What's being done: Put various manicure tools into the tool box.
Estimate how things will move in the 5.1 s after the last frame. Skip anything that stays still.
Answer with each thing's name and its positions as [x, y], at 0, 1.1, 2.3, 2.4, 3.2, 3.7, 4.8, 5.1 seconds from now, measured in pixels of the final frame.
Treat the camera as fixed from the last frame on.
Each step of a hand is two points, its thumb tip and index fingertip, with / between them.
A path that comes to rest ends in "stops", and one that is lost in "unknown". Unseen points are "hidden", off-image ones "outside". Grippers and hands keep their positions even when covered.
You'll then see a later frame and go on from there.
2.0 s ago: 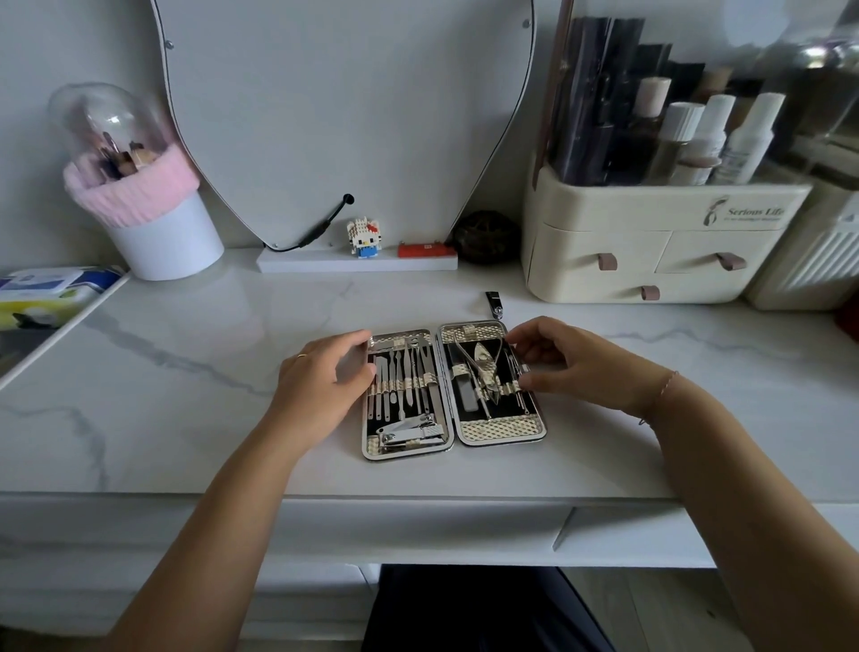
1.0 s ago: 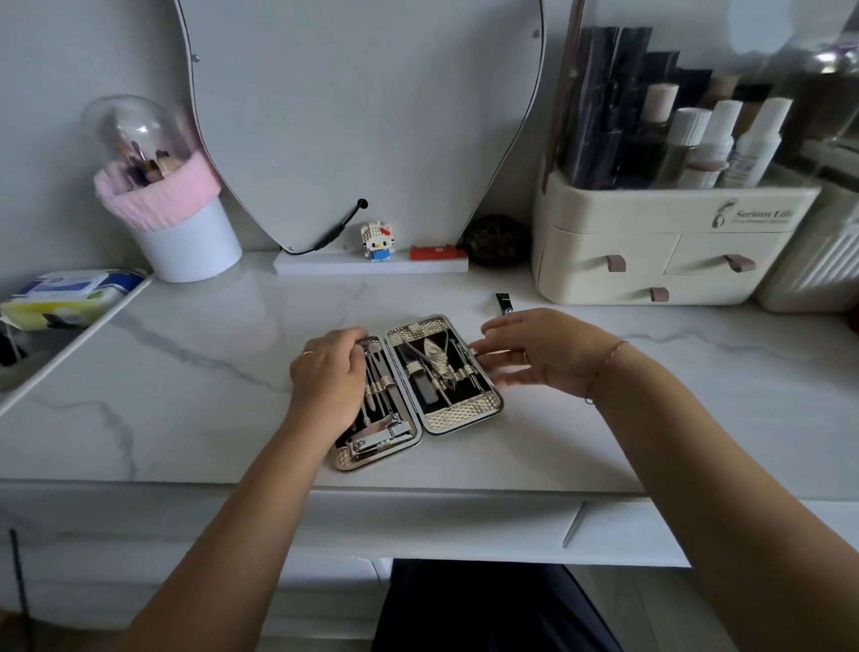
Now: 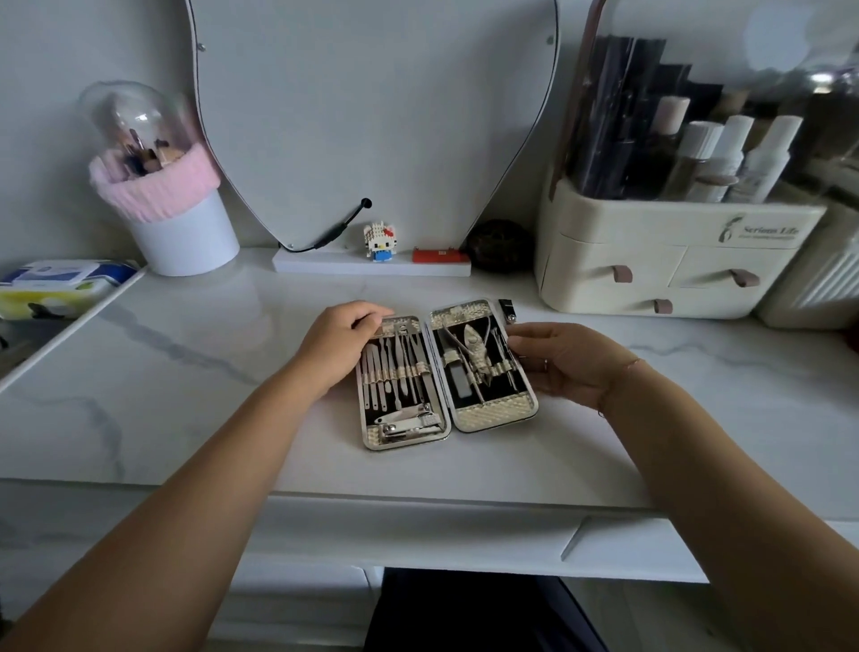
gold manicure tool case: [443, 374] [397, 382] [446, 387] stops
silver nail clipper: [507, 311] [499, 314] [466, 277] [461, 293] [506, 314] [505, 326] stops
left hand: [376, 315]/[394, 310] [352, 309]/[371, 310] [450, 295]/[461, 285] [445, 292]/[454, 285] [447, 332]/[449, 322] [442, 335]/[447, 327] stops
right hand: [504, 342]/[489, 336] [508, 315]/[520, 320] [473, 284]/[470, 281] [471, 287]/[476, 283] [528, 289]/[526, 302] [539, 296]/[525, 308] [539, 301]/[523, 309] [541, 304]/[523, 313]

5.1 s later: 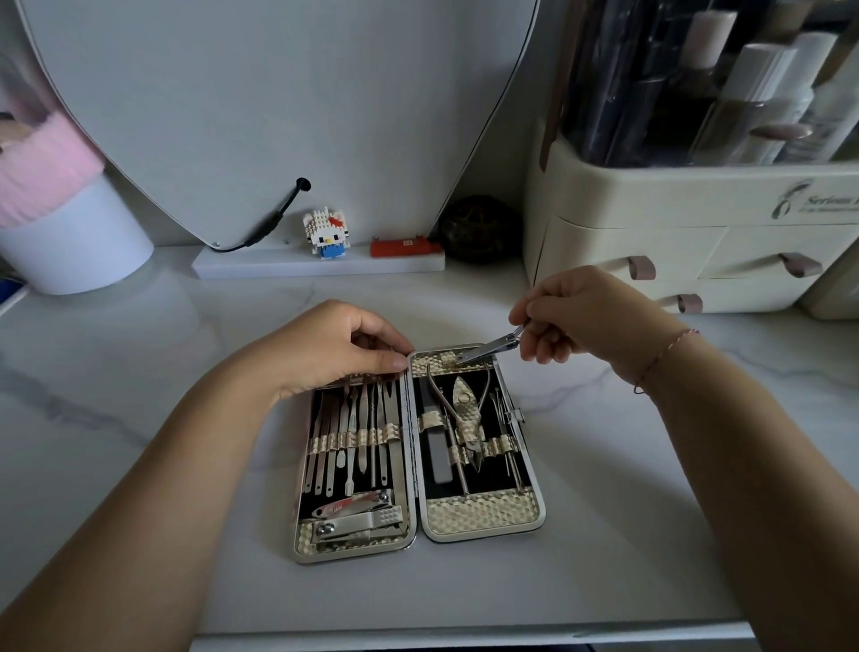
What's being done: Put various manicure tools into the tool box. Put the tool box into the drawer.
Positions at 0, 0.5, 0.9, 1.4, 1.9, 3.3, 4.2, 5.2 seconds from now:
gold manicure tool case: [413, 452] [414, 452] [413, 453] [415, 451] [419, 453] [393, 436] [268, 442] [250, 447]
silver nail clipper: [490, 348] [485, 340] [486, 344] [451, 357] [426, 359] [417, 381] stops
left hand: [409, 366]/[418, 353] [411, 366]/[416, 354] [411, 366]/[417, 354] [411, 365]/[418, 353] [417, 363]/[419, 349] [322, 343]/[375, 373] [182, 397]/[230, 407] [147, 401]/[195, 417]
right hand: [534, 312]/[513, 326] [512, 296]/[498, 309] [517, 305]/[498, 323] [481, 321]/[462, 340] [437, 348]/[428, 337] [465, 364]/[433, 377] [395, 401]/[347, 374] [417, 396]/[445, 365]

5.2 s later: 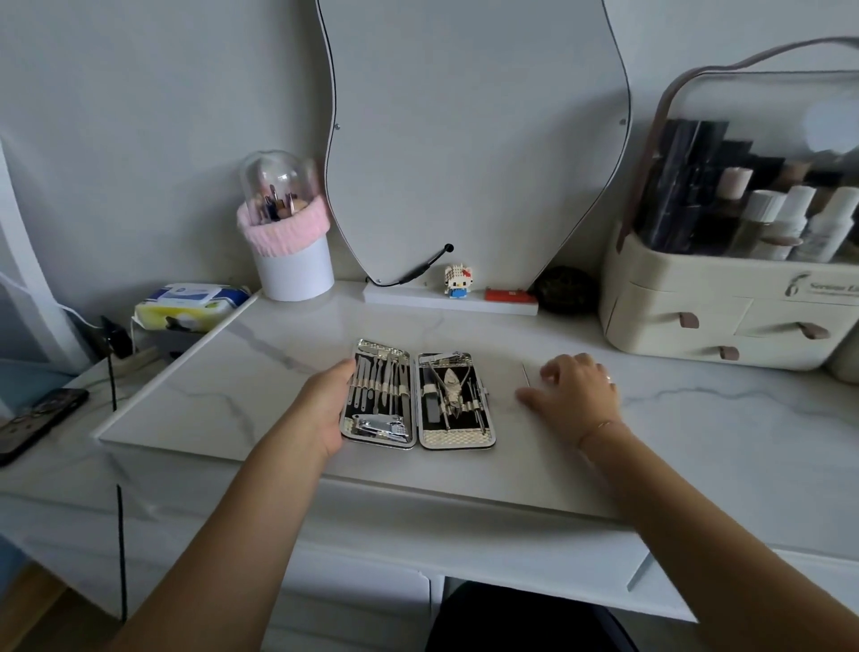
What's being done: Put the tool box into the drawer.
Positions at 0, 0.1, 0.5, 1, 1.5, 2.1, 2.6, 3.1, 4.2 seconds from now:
gold manicure tool case: [416, 398] [431, 396] [485, 402] [521, 408] [521, 408] [512, 409] stops
thin metal manicure pick: [528, 376] [527, 374] [556, 379] [560, 346] [554, 355] [565, 381] [559, 388] [562, 393] hidden
left hand: [359, 361]/[384, 375] [375, 361]/[400, 372] [423, 361]/[437, 358] [535, 339]/[536, 356] [570, 363]/[569, 369] [463, 359]/[438, 342] [461, 361]/[447, 347] stops
right hand: [522, 387]/[541, 372] [538, 384]/[549, 386] [578, 380]/[588, 390] [569, 356]/[566, 376] [549, 335]/[539, 344] [559, 357]/[564, 356] [552, 363]/[555, 365] [576, 370]/[554, 366] [590, 390]/[560, 379]

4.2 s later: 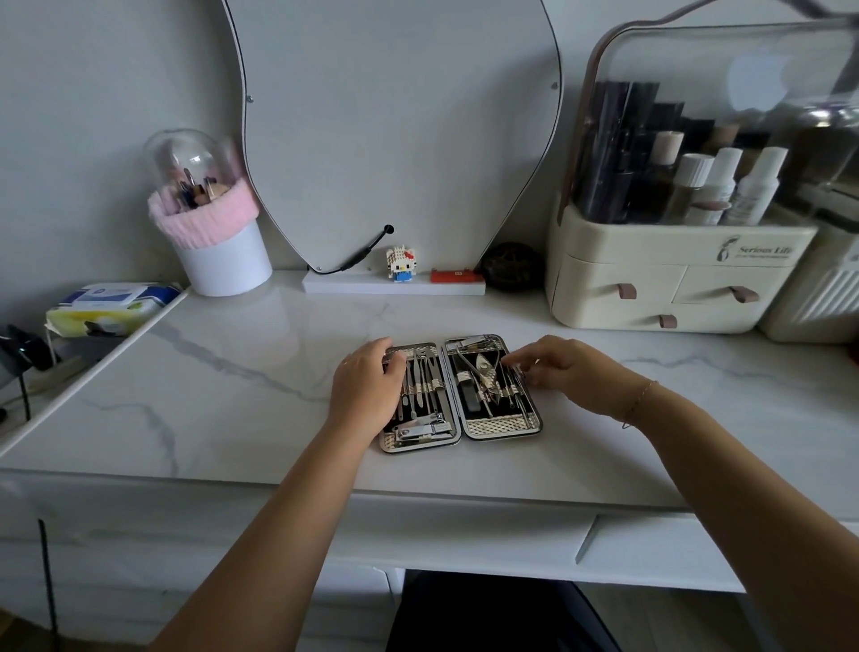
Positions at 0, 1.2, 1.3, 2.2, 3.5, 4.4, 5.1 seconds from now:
gold manicure tool case: [455, 394] [495, 389] [495, 390] [500, 400] [500, 400] [513, 407] [799, 519]
white vanity drawer: [711, 555] [711, 555] [711, 555] [711, 555] outside outside outside
left hand: [398, 347]/[387, 332] [499, 383]/[483, 346] [501, 385]/[486, 345] [693, 538]/[672, 480] [801, 637]/[717, 635] [523, 372]/[506, 373] [789, 513]/[726, 432]
right hand: [533, 369]/[504, 360] [511, 377]/[505, 380] [511, 379]/[505, 380] outside outside [674, 443]/[648, 435] [827, 468]/[805, 451]

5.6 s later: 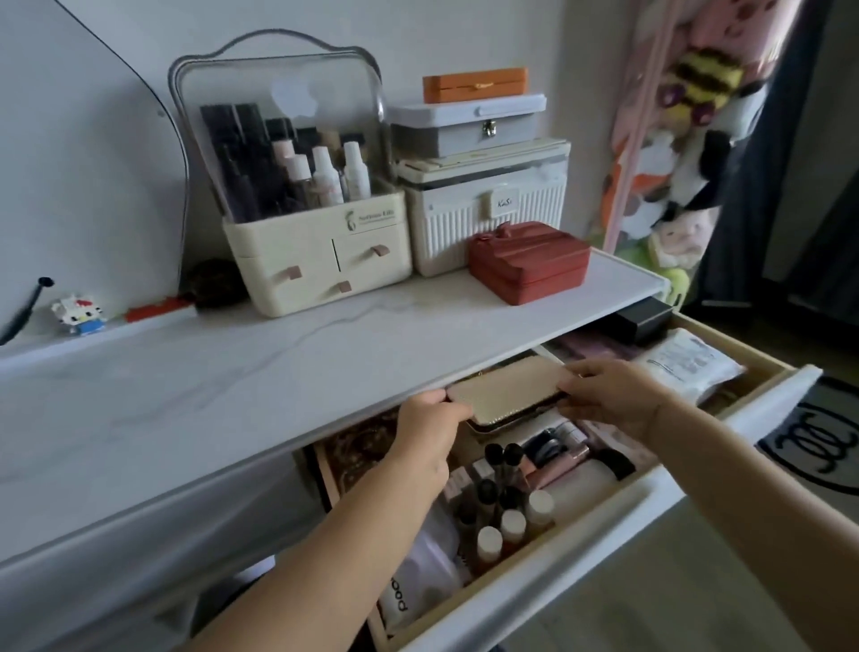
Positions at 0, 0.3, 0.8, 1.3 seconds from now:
gold manicure tool case: [510, 391] [507, 389] [495, 418] [495, 418]
white vanity drawer: [644, 507] [644, 507] [632, 522] [581, 459]
left hand: [484, 412]/[474, 400] [480, 401]/[471, 405] [565, 571]/[509, 421] [470, 496]/[412, 388]
right hand: [558, 387]/[551, 379] [552, 378]/[552, 371] [582, 570]/[535, 417] [512, 481]/[517, 369]

